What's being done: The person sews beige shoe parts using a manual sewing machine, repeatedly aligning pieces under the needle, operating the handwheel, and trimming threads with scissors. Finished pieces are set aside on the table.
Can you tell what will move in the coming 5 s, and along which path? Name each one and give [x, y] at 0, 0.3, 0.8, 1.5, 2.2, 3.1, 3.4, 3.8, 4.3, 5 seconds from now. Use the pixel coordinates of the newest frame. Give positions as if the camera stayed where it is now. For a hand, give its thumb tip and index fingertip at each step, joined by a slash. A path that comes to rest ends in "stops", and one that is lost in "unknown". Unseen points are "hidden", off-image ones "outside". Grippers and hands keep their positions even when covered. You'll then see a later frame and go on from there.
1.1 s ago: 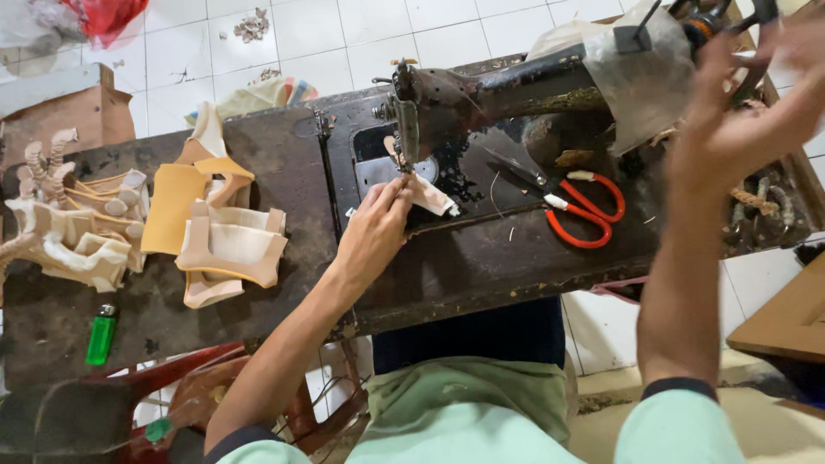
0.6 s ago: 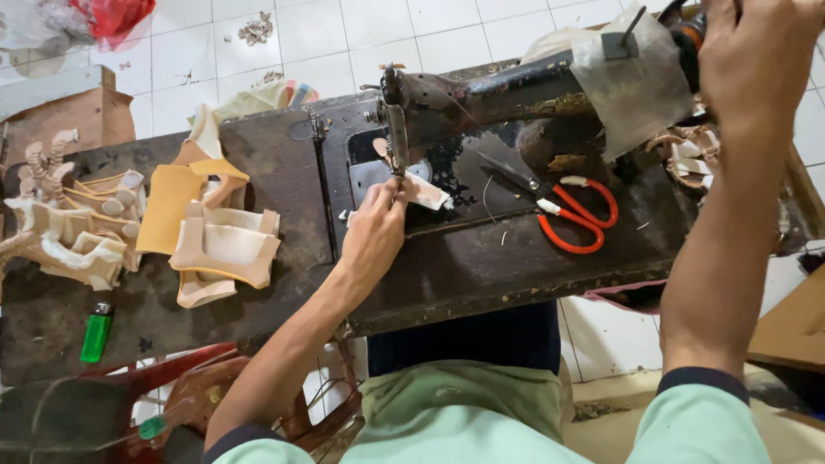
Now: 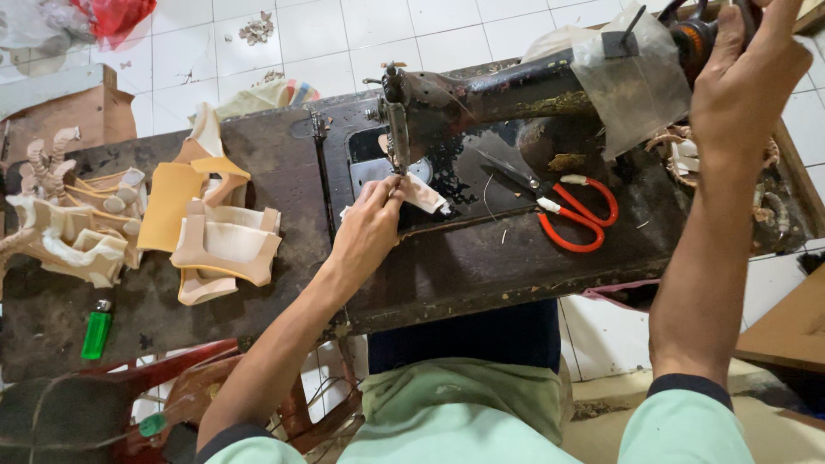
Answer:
black spoked sewing machine handwheel: [715, 35] [707, 39] [709, 40] [711, 39] [709, 54] stops
left hand: [391, 223]/[397, 190] [396, 209]/[399, 187] [395, 240]/[399, 188] [398, 243]/[400, 189] [389, 227]/[399, 186] [395, 236]/[397, 189] [393, 247]/[396, 190] stops
right hand: [732, 17]/outside outside [735, 52]/[755, 24] [736, 51]/[764, 23] [409, 115]/[403, 102] [458, 182]/[455, 155] [456, 190]/[451, 162] [452, 191]/[448, 164] [455, 198]/[452, 170] [484, 202]/[478, 172]

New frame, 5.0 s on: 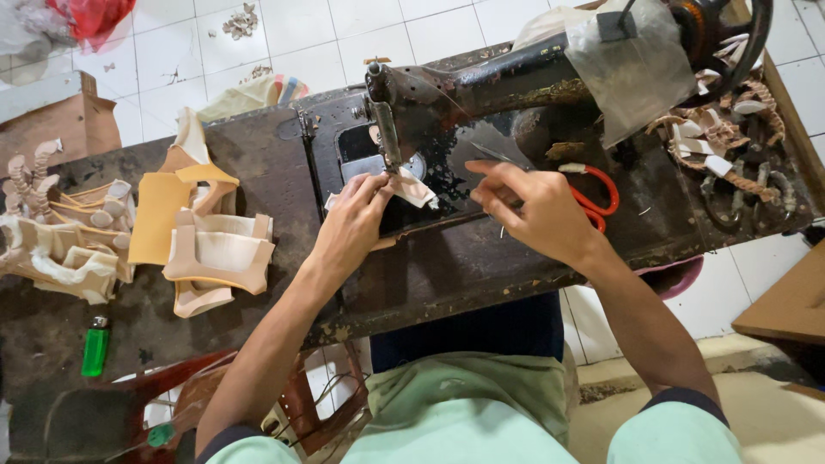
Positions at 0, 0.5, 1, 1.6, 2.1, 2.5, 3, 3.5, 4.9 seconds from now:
beige shoe upper piece: [406, 187] [406, 185] [406, 178] [402, 177] [422, 175] [420, 201] [417, 201] [416, 194] [419, 187]
left hand: [390, 241]/[393, 184] [388, 220]/[390, 183] [382, 197]/[389, 180] [389, 194]/[376, 189] [390, 182]/[380, 170] [370, 203]/[387, 185] [378, 206]/[388, 183] [376, 197]/[386, 180] [380, 176]/[371, 167]
right hand: [481, 196]/[473, 166] [715, 48]/[743, 12] outside [410, 139]/[407, 112] [415, 103]/[405, 47] [409, 109]/[402, 66] [417, 164]/[425, 150] [415, 150]/[427, 142] [424, 124]/[423, 120]

